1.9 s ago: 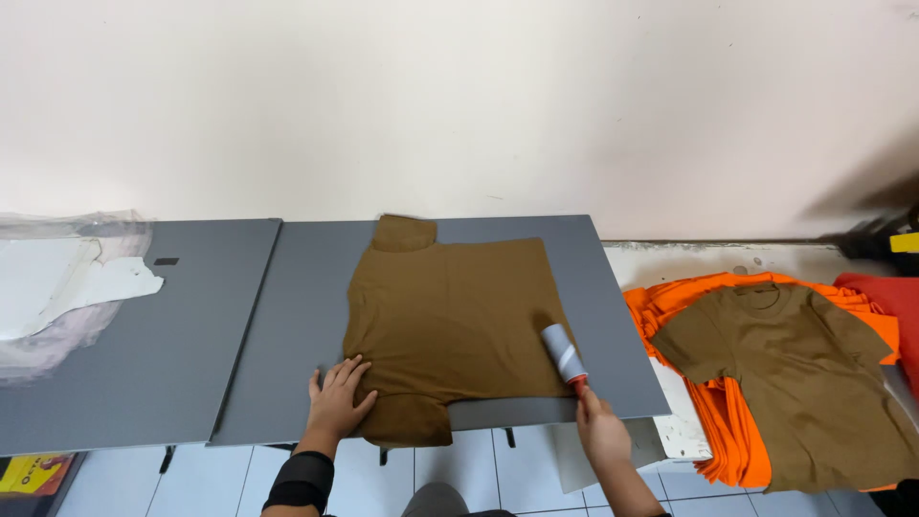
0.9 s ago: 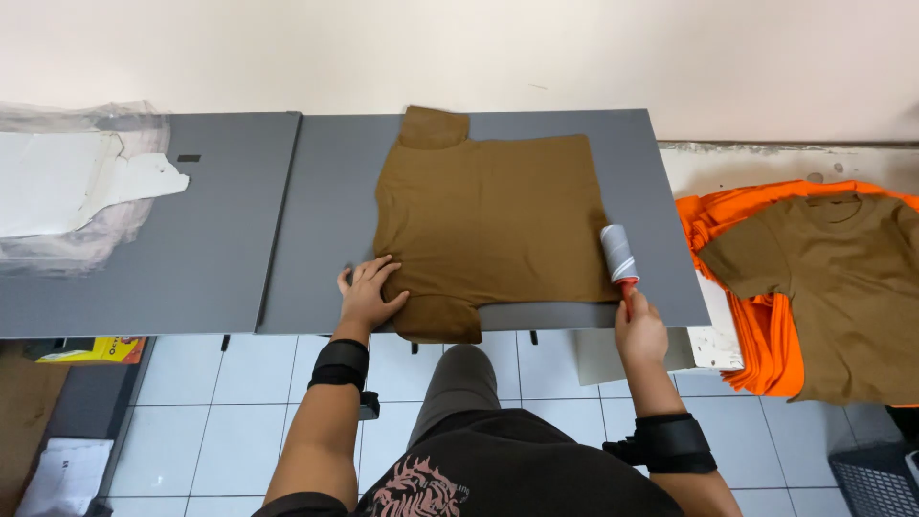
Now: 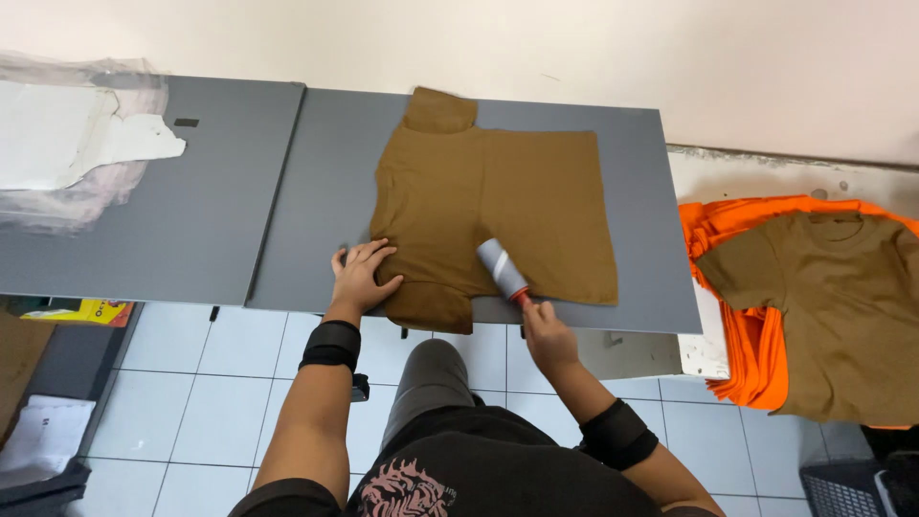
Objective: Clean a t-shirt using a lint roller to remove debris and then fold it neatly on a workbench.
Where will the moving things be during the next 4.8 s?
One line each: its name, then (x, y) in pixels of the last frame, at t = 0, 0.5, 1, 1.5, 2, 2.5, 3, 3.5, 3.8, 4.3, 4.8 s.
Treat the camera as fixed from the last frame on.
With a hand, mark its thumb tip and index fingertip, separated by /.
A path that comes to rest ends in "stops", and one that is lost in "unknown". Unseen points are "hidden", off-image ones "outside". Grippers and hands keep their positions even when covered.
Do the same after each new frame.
lint roller with red handle: (505, 274) (550, 251) (560, 248) (517, 265) (537, 281) (502, 281) (465, 278) (437, 275) (444, 273) (472, 254) (479, 232)
left hand: (400, 280)/(393, 250) (394, 282)/(388, 252) (395, 279)/(388, 249) (402, 280)/(395, 249) (402, 301)/(395, 268) (407, 298)/(394, 258) (413, 298)/(391, 249) (417, 297)/(390, 244) (413, 297)/(379, 239) (417, 291)/(380, 233) (419, 288)/(381, 231)
right hand: (529, 311)/(533, 301) (556, 297)/(564, 292) (564, 294)/(573, 284) (532, 310)/(536, 296) (537, 323)/(547, 316) (496, 324)/(505, 317) (462, 326)/(471, 315) (441, 323)/(449, 312) (453, 322)/(458, 308) (480, 298)/(487, 287) (486, 275)/(492, 268)

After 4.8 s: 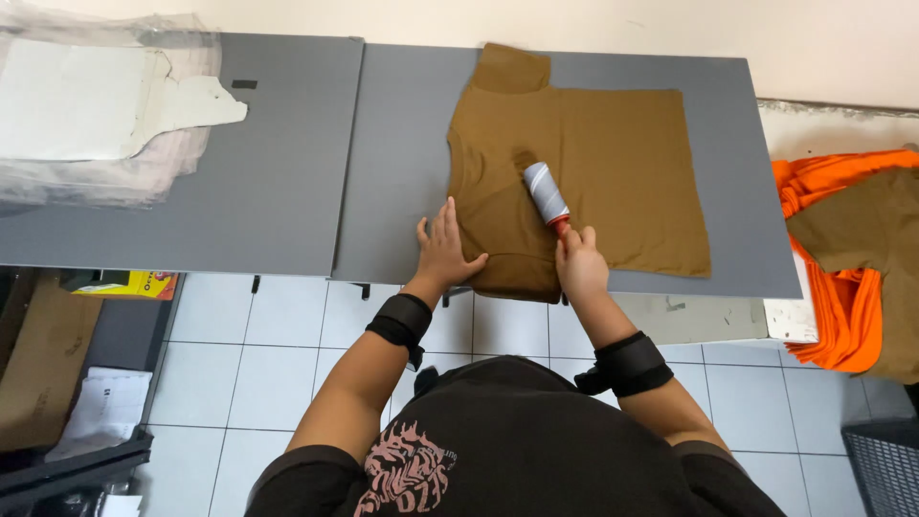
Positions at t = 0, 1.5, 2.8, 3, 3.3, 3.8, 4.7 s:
lint roller with red handle: (549, 198) (605, 261) (682, 243) (732, 234) (770, 229) (707, 214) (540, 225)
left hand: (486, 258)/(447, 199) (473, 254)/(452, 199) (475, 258)/(456, 202) (473, 259)/(456, 204) (470, 257)/(454, 201) (476, 264)/(463, 213) (470, 262)/(453, 215)
right hand: (556, 243)/(562, 236) (612, 312)/(619, 302) (697, 293)/(698, 285) (733, 283)/(738, 276) (763, 279)/(772, 272) (703, 264)/(714, 258) (545, 272)/(550, 264)

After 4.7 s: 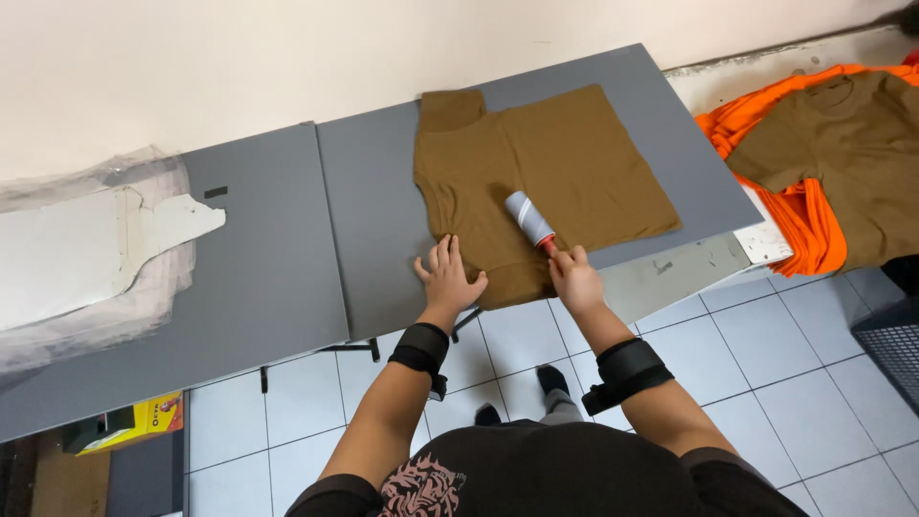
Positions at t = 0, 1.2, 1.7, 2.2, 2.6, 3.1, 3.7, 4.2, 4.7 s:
lint roller with red handle: (533, 223) (581, 201) (523, 223) (485, 234) (576, 190) (512, 218) (607, 164) (624, 141) (652, 152)
brown t-shirt: (534, 182) (534, 182) (534, 182) (534, 182) (534, 182) (534, 182) (534, 182) (547, 184) (563, 197)
left hand: (482, 277)/(452, 240) (479, 277)/(450, 243) (485, 277)/(454, 244) (489, 277)/(445, 236) (488, 276)/(447, 239) (489, 275)/(449, 238) (475, 264)/(450, 238) (473, 266)/(460, 254) (474, 255)/(460, 226)
right hand: (552, 262)/(554, 253) (587, 240)/(590, 231) (542, 261)/(544, 254) (511, 270)/(511, 257) (581, 231)/(585, 225) (546, 260)/(538, 240) (635, 205)/(629, 191) (645, 182)/(645, 167) (674, 198)/(673, 185)

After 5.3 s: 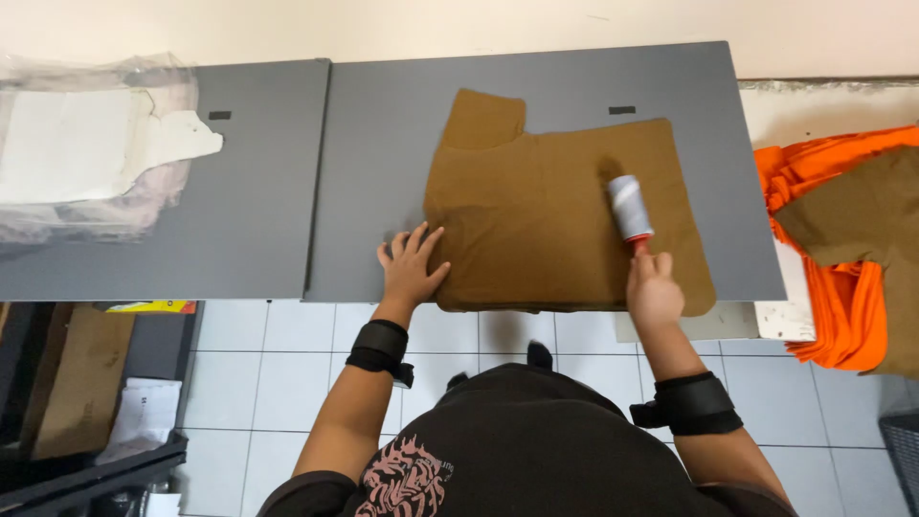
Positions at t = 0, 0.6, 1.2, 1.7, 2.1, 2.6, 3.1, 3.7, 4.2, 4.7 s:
lint roller with red handle: (630, 214) (492, 248) (466, 251) (487, 233) (520, 212) (582, 204) (645, 168) (743, 119) (741, 45) (749, 35)
brown t-shirt: (557, 215) (557, 215) (557, 215) (557, 215) (557, 215) (557, 215) (557, 215) (557, 215) (557, 215) (545, 238)
left hand: (446, 269)/(438, 233) (442, 275)/(436, 242) (434, 274)/(426, 244) (431, 272)/(425, 243) (440, 266)/(432, 235) (432, 269)/(426, 238) (429, 272)/(424, 242) (429, 276)/(424, 244) (431, 280)/(426, 248) (408, 218)/(407, 206)
right hand: (629, 263)/(635, 255) (514, 303)/(512, 284) (481, 301)/(482, 282) (489, 280)/(494, 268) (526, 261)/(532, 250) (599, 249)/(604, 240) (645, 217)/(654, 204) (771, 151)/(767, 140) (760, 14)/outside (746, 19)/(749, 12)

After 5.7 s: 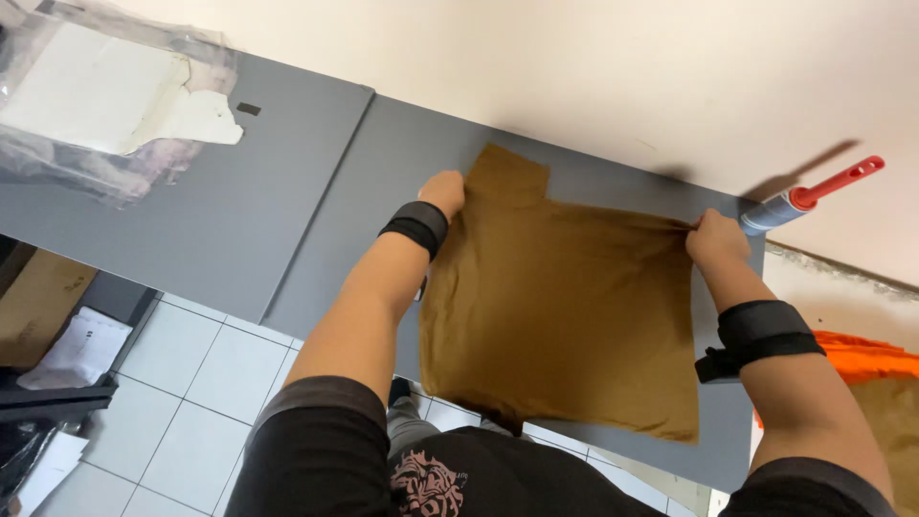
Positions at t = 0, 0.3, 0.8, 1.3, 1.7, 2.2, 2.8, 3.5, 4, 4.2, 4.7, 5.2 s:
brown t-shirt: (560, 304) (572, 278) (610, 261) (610, 261) (563, 260) (558, 282) (560, 284) (567, 264) stops
left hand: (458, 196)/(455, 191) (412, 135)/(391, 108) (255, 147)/(250, 128) (262, 154)/(264, 138) (366, 272)/(404, 247) (384, 379)/(432, 329) (407, 341)/(438, 340) (441, 293)/(452, 285) (448, 308)/(463, 291) (450, 272)/(459, 261) (446, 301)/(445, 256) (436, 313)/(442, 288)
right hand: (697, 233)/(702, 225) (665, 249)/(703, 228) (601, 329)/(626, 293) (594, 323)/(620, 286) (616, 370)/(623, 339) (610, 440)/(611, 393) (641, 423)/(641, 417) (676, 360)/(679, 359) (679, 355)/(685, 347) (683, 363)/(678, 354) (674, 360)/(672, 349) (513, 318)/(508, 288)

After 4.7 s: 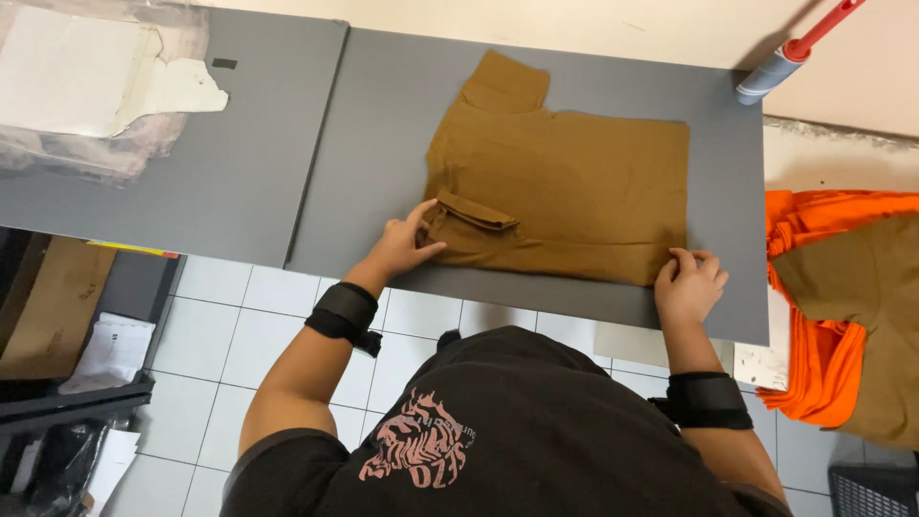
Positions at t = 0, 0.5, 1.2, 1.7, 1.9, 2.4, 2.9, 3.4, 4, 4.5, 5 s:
left hand: (442, 248)/(432, 203) (434, 260)/(436, 234) (439, 250)/(442, 239) (436, 244)/(440, 226) (437, 244)/(438, 222) (439, 247)/(435, 221) (428, 245)/(420, 224) (434, 251)/(424, 235) (404, 192)/(403, 166) (469, 124)/(470, 96) (488, 103)/(514, 77)
right hand: (676, 261)/(672, 252) (512, 249)/(501, 220) (512, 190)/(504, 180) (501, 188)/(504, 170) (502, 190)/(505, 178) (613, 241)/(624, 214) (669, 270)/(684, 268) (685, 272)/(688, 260) (729, 243)/(726, 229) (666, 162)/(653, 142) (642, 171)/(637, 136)

